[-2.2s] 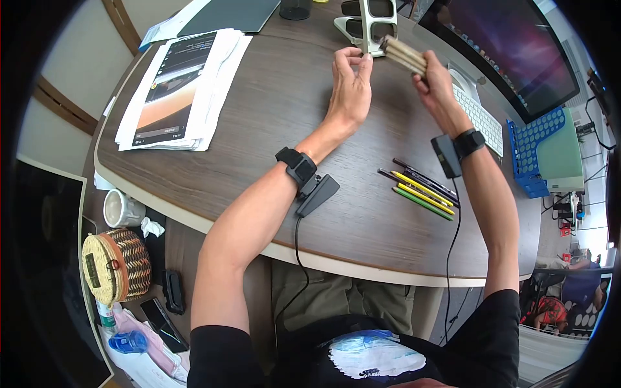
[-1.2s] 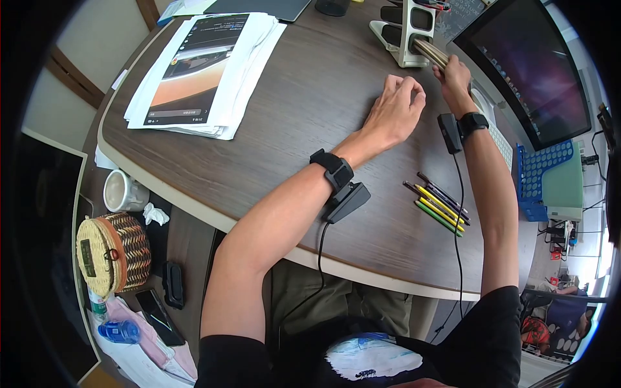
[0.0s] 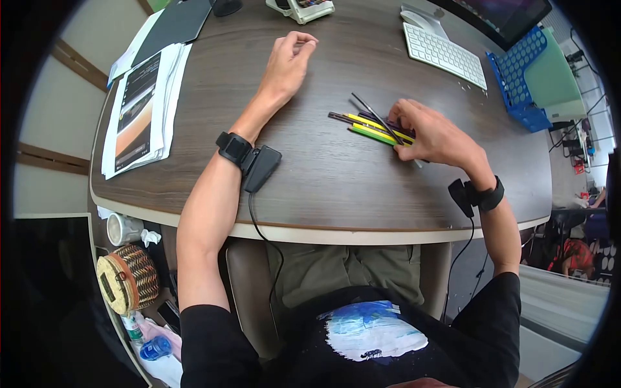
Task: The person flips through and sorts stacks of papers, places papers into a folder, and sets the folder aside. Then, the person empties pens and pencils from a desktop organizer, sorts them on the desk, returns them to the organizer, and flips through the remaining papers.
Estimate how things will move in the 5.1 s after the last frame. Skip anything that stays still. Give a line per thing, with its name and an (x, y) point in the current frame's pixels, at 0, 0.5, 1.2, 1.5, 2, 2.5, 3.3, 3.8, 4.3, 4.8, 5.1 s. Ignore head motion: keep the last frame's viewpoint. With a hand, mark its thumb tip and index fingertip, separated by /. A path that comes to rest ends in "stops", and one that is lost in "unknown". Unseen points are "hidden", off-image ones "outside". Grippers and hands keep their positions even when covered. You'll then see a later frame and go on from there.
bunch of yellow, green and dark pencils: (380, 128) (373, 126) (405, 70) (431, 58) (404, 63) (325, 56) (317, 50) (323, 49) outside outside outside
left hand: (314, 43)/(315, 43) (316, 45)/(315, 43) (314, 43)/(316, 44) (315, 44)/(317, 44) (315, 44)/(318, 45) (326, 34)/(350, 45) (298, 21)/(326, 38) (313, 29)/(328, 39) (320, 42)/(324, 42) (320, 53)/(325, 51) (320, 53)/(325, 51)
right hand: (402, 150)/(399, 121) (398, 145)/(396, 123) (392, 88)/(391, 78) (412, 46)/(400, 43) (386, 64)/(378, 71) (319, 73)/(339, 90) (352, 45)/(350, 66) (361, 42)/(362, 56) outside outside outside

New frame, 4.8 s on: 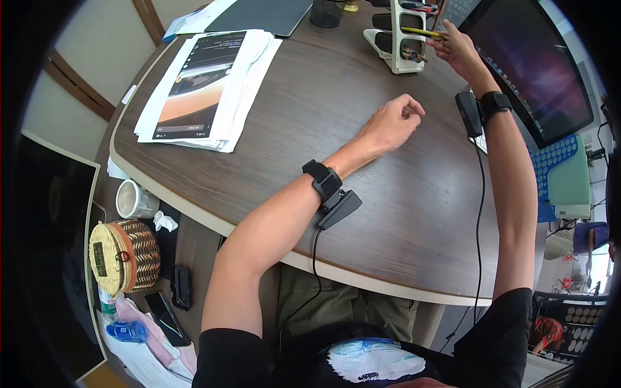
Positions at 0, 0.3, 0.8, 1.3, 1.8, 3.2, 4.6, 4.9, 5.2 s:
white three-slot desktop organizer: (402, 34) (402, 34) (402, 34) (402, 34) (402, 34) (427, 35) (506, 84) stops
paper stack with car photo printout: (205, 87) (205, 87) (205, 87) (205, 87) (205, 87) (205, 87) (209, 74) (234, 85) (330, 203)
left hand: (417, 118)/(417, 115) (417, 118)/(417, 116) (416, 123)/(416, 118) (420, 123)/(421, 117) (419, 122)/(416, 116) (398, 43)/(378, 35) (227, 85)/(242, 66) (237, 116)/(275, 69) (310, 238)/(347, 236)
right hand: (444, 22)/(435, 35) (467, 55)/(458, 59) (400, 336)/(399, 283) (456, 354)/(454, 319) (471, 236)/(457, 220) (469, 160)/(462, 165) stops

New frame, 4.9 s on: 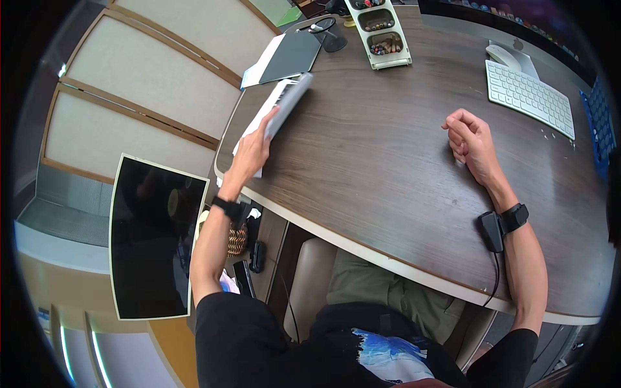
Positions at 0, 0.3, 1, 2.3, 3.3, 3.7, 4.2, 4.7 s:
paper stack with car photo printout: (275, 118) (353, 188) (351, 198) (429, 109) (436, 159) (441, 190) stops
left hand: (268, 138)/(275, 108) (303, 204)/(325, 202) (311, 224)/(323, 224) (382, 137)/(376, 121) (401, 155)/(397, 133) (374, 120)/(373, 124) (371, 119)/(367, 119) (370, 121)/(367, 119)
right hand: (449, 118)/(446, 127) (449, 117)/(445, 128) (406, 186)/(403, 175) (452, 140)/(458, 136) (500, 142)/(485, 143) unknown

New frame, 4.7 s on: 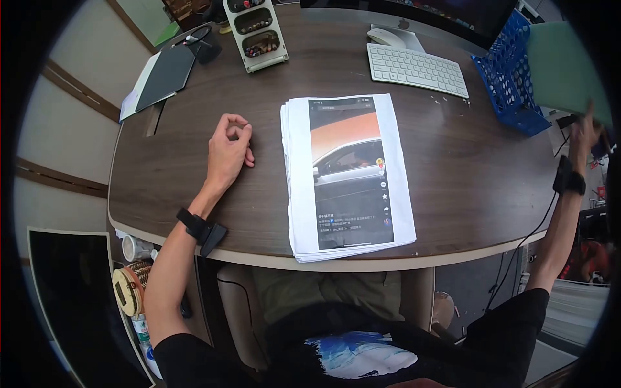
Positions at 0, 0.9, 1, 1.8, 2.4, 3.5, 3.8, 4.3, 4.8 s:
mint green box folder: (568, 70) (407, 125) (393, 130) (392, 320) outside outside (287, 381) (275, 354) (250, 346)
stack of printed text documents: hidden hidden hidden hidden hidden hidden hidden (290, 291) (261, 262)
left hand: (251, 127)/(247, 125) (236, 120)/(245, 101) (242, 135)/(263, 103) (319, 326)/(305, 292) outside (351, 339)/(341, 313) (312, 338)/(307, 313) (278, 317)/(275, 305) (130, 314)/(114, 310)
right hand: (583, 105)/(591, 104) (482, 116)/(455, 102) (470, 114)/(442, 100) (421, 169)/(381, 141) (397, 251)/(362, 171) (369, 321)/(353, 273) (376, 294)/(327, 281) (326, 315)/(308, 289) (338, 318)/(314, 286)

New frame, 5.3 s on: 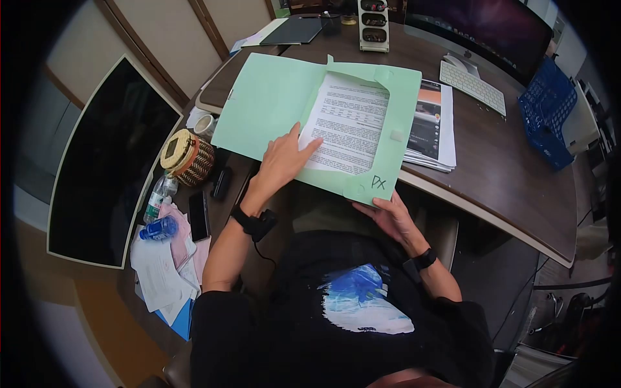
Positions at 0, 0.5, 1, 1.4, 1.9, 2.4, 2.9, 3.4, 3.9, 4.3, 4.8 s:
mint green box folder: (330, 124) (328, 123) (327, 122) (325, 124) (394, 100) (561, 177) (555, 210) stops
stack of printed text documents: (344, 126) (343, 125) (346, 125) (345, 126) (314, 91) (262, 51) (315, 76) (322, 102) (371, 93) (408, 97) (409, 114)
left hand: (317, 142)/(297, 127) (320, 149)/(301, 131) (329, 149)/(310, 136) (330, 144)/(323, 135) (286, 118)/(280, 102) (229, 94)/(226, 84) (285, 101)/(280, 90) (296, 118)/(292, 109) (345, 106)/(343, 97) (385, 103)/(378, 96) (381, 115)/(364, 105)

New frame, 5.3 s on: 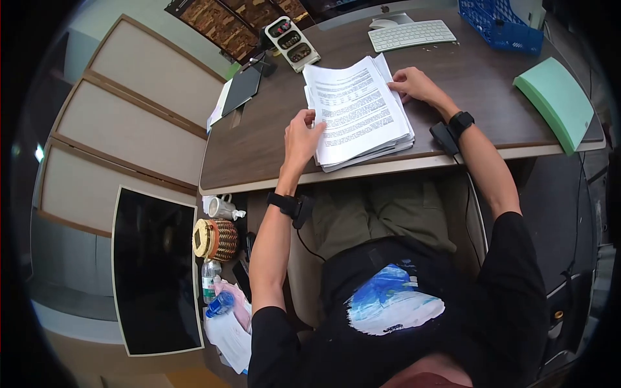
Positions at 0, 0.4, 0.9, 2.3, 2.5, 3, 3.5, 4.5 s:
paper stack with car photo printout: (374, 155) (374, 155) (374, 155) (360, 118) (361, 116) (358, 116) (336, 100) (367, 112)
stack of printed text documents: (356, 109) (351, 83) (402, 44) (403, 49) (404, 48) (407, 49) (407, 47) (395, 61)
left hand: (322, 123)/(312, 112) (316, 97)/(308, 91) (376, 144)/(350, 97) (351, 146)/(367, 131) (366, 153)/(366, 130) (363, 157)/(366, 129) (328, 125)/(305, 95) (379, 168)/(382, 132)
right hand: (388, 84)/(393, 87) (395, 58)/(396, 67) (429, 43)/(424, 42) (430, 44)/(424, 45) (431, 44)/(425, 46) (433, 44)/(426, 44) (433, 43)/(426, 43) (389, 90)/(387, 78)

